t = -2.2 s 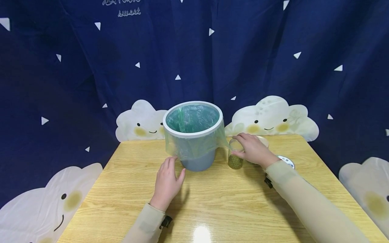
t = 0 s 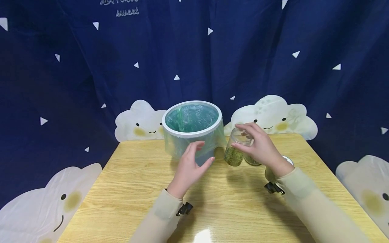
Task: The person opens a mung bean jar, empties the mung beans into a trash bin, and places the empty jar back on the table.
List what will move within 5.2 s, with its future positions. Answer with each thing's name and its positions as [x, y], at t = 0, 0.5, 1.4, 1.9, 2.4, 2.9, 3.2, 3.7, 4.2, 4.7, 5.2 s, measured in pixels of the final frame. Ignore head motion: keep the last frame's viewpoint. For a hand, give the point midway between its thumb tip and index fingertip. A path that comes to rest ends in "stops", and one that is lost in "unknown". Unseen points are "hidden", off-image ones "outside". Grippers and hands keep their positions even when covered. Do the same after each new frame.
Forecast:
clear plastic jar of mung beans: [237, 149] [230, 153] [226, 157] [224, 162] [223, 167] [222, 173] [222, 175] stops
clear plastic jar lid: [243, 135] [234, 140] [231, 146] [232, 152] [234, 158] [235, 164] [235, 168] stops
left hand: [211, 150] [221, 152] [230, 161] [226, 165] [224, 171] [224, 175] [223, 178] [223, 180] stops
right hand: [236, 135] [229, 141] [224, 147] [226, 152] [230, 158] [229, 164] [229, 166] stops

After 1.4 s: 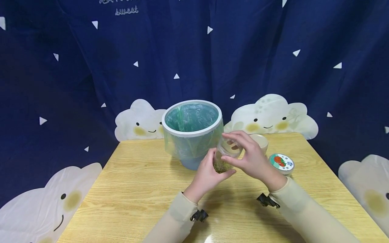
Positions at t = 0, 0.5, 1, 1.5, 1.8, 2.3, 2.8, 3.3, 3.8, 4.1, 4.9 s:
clear plastic jar of mung beans: [226, 156] [224, 162] [223, 167] [222, 172] [222, 175] [222, 176] stops
clear plastic jar lid: [231, 145] [232, 152] [234, 157] [235, 163] [235, 167] [234, 169] stops
left hand: [230, 160] [226, 165] [224, 170] [224, 174] [223, 177] [223, 180] [223, 181] [224, 181] [222, 181] [222, 181] [226, 182]
right hand: [224, 146] [226, 152] [229, 157] [229, 164] [229, 165] [228, 167] [228, 168] [228, 167] [228, 167] [227, 166] [226, 169]

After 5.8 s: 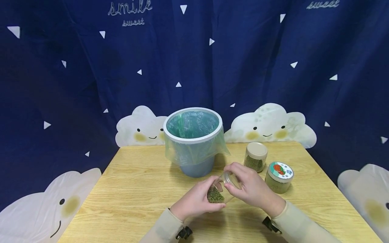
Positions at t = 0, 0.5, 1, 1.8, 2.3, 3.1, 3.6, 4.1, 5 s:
left hand: [227, 193] [227, 192] [223, 187] [221, 187] stops
right hand: [226, 179] [223, 178] [230, 173] [231, 175] [232, 178] [232, 176] [232, 179] [234, 182] [234, 174]

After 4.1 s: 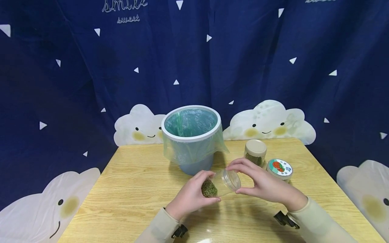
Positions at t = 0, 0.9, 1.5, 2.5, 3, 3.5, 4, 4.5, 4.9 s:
right hand: [232, 181] [233, 172] [230, 175] [232, 181] [232, 171] [228, 175] [229, 178] [232, 183] [230, 174]

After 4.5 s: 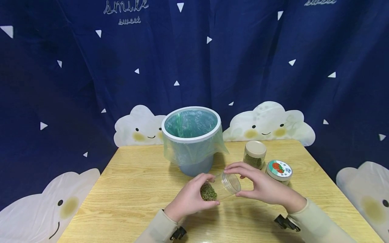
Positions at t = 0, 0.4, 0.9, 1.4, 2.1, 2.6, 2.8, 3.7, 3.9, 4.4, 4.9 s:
clear plastic jar of mung beans: [218, 187] [217, 186] [217, 186] [217, 186] [215, 182] stops
clear plastic jar lid: [231, 183] [230, 180] [229, 179] [231, 182] [241, 176] [243, 184] [243, 187] [247, 193] stops
left hand: [220, 190] [219, 189] [219, 189] [219, 190] [216, 185] [214, 182] stops
right hand: [232, 183] [230, 174] [229, 178] [231, 181] [237, 174] [239, 183] [239, 185] [243, 191] stops

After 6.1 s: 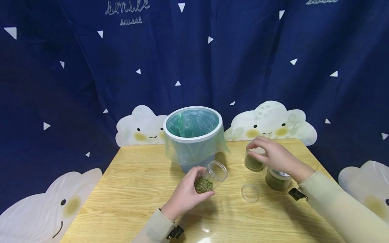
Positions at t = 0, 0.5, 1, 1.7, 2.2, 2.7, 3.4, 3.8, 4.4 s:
clear plastic jar of mung beans: [210, 178] [211, 178] [211, 178] [210, 179] [211, 180] [211, 181] [211, 181] [211, 181] [201, 174]
left hand: [212, 181] [212, 180] [212, 181] [211, 182] [213, 182] [213, 183] [213, 184] [213, 183] [204, 177]
right hand: [250, 152] [245, 140] [236, 132] [223, 131] [219, 132] stops

